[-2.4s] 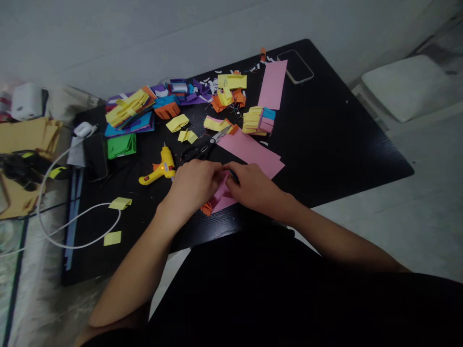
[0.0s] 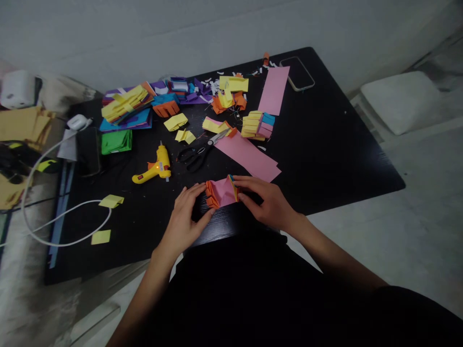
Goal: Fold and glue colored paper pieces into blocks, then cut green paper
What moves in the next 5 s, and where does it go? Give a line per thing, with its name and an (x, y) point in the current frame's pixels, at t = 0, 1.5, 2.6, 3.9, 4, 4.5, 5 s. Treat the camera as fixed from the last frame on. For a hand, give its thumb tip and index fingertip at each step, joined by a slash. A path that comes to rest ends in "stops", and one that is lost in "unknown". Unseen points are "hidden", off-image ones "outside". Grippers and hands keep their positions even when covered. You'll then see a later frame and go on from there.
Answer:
orange and blue folded paper block with pink lining: (222, 193) (226, 192) (225, 192) (204, 195) (202, 195) (185, 200) (211, 196)
yellow, blue and pink folded paper block: (258, 124) (258, 124) (258, 124) (255, 123) (254, 123) (222, 199) (220, 212)
left hand: (213, 209)/(209, 186) (220, 203)/(220, 185) (219, 202)/(221, 185) (198, 197)/(198, 196) (194, 195)/(193, 192) (184, 202)/(182, 197) (209, 201)/(203, 184)
right hand: (240, 195)/(229, 184) (232, 187)/(216, 181) (231, 191)/(223, 189) (251, 136)/(248, 107) (249, 141)/(245, 107) (230, 220)/(209, 191) (225, 225)/(212, 174)

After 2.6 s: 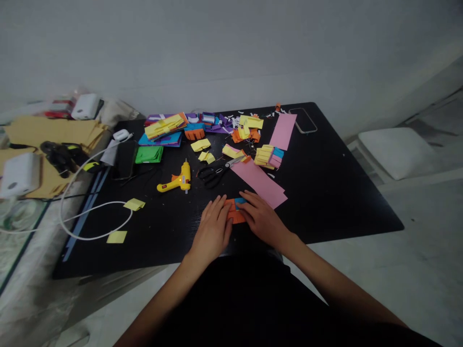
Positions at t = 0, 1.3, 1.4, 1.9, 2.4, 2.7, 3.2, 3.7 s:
orange and blue folded paper block with pink lining: (236, 210) (218, 210) (216, 210) (202, 212) (225, 212) (233, 215) (240, 218) (235, 220)
yellow, blue and pink folded paper block: (269, 156) (268, 154) (268, 155) (233, 216) (230, 228) hidden hidden hidden
left hand: (229, 219)/(234, 203) (213, 210)/(212, 210) (211, 208)/(209, 206) (202, 213)/(199, 208) (224, 215)/(219, 199) (227, 216)/(226, 203) (237, 231)/(236, 204) (238, 232)/(234, 206)
right hand: (241, 210)/(234, 207) (263, 164)/(263, 142) (262, 168)/(262, 142) (238, 237)/(222, 206) (233, 242)/(228, 192) (239, 238)/(231, 199) (281, 144)/(281, 142) (225, 203)/(221, 194)

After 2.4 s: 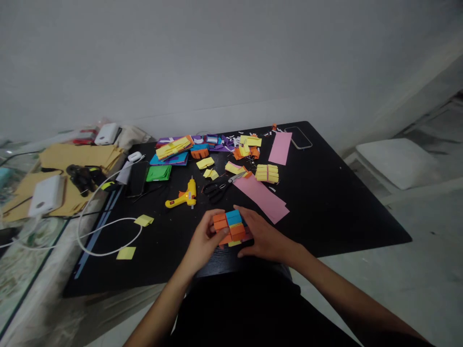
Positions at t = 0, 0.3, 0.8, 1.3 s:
orange and blue folded paper block with pink lining: (229, 226) (237, 229) (244, 232) (239, 234)
left hand: (229, 229)/(224, 213) (232, 230)/(230, 217) (242, 246)/(240, 218) (243, 247)/(237, 219)
right hand: (239, 257)/(232, 207) (244, 253)/(235, 213) (279, 160)/(279, 158) (229, 217)/(226, 209)

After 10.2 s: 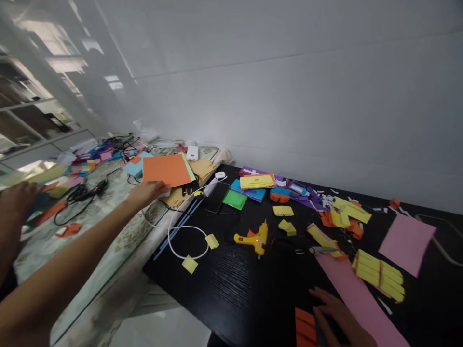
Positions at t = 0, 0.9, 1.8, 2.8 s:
light green paper sheet: hidden hidden (176, 174) (175, 142)
stack of orange and light green sheets: (166, 170) (166, 170) (161, 166) (170, 116)
light green paper sheet: (189, 169) (189, 167) (185, 176) (178, 183)
left hand: (164, 190)/(164, 190) (170, 189)/(164, 188) (165, 186)/(163, 188) (163, 152)/(161, 148)
right hand: (315, 308)/(312, 309) (316, 307)/(312, 310) (315, 306)/(312, 310) (334, 305)/(324, 297)

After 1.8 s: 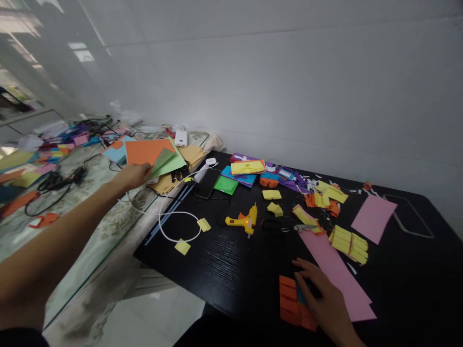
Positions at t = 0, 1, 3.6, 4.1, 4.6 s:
orange and blue folded paper block with pink lining: (296, 303) (296, 303) (285, 269) (283, 272) (282, 264)
light green paper sheet: (163, 160) (161, 123) outside outside outside
stack of orange and light green sheets: (147, 152) (153, 94) outside outside outside
left hand: (152, 173)/(150, 175) (148, 134)/(145, 129) (283, 278)/(282, 251) (283, 279)/(279, 250) (280, 272)/(284, 250)
right hand: (296, 274)/(293, 277) (312, 271)/(304, 266) outside unknown

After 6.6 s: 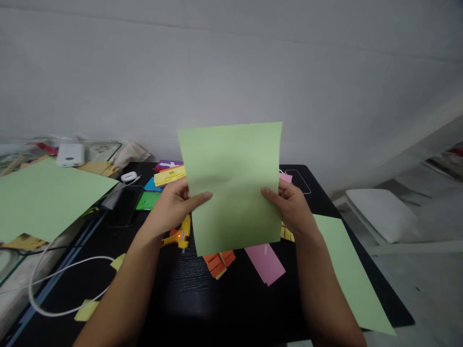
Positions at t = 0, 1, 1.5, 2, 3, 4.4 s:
light green paper sheet: (234, 187) (232, 198) (222, 223) (223, 228) (224, 223) (242, 225)
left hand: (212, 193)/(214, 183) (196, 208)/(208, 173) (225, 202)/(219, 185) (217, 193)/(212, 183) (215, 195)/(208, 183) (221, 202)/(217, 212)
right hand: (262, 188)/(259, 181) (261, 189)/(267, 172) (243, 206)/(247, 188) (251, 201)/(252, 184) (257, 196)/(257, 183) (266, 189)/(270, 185)

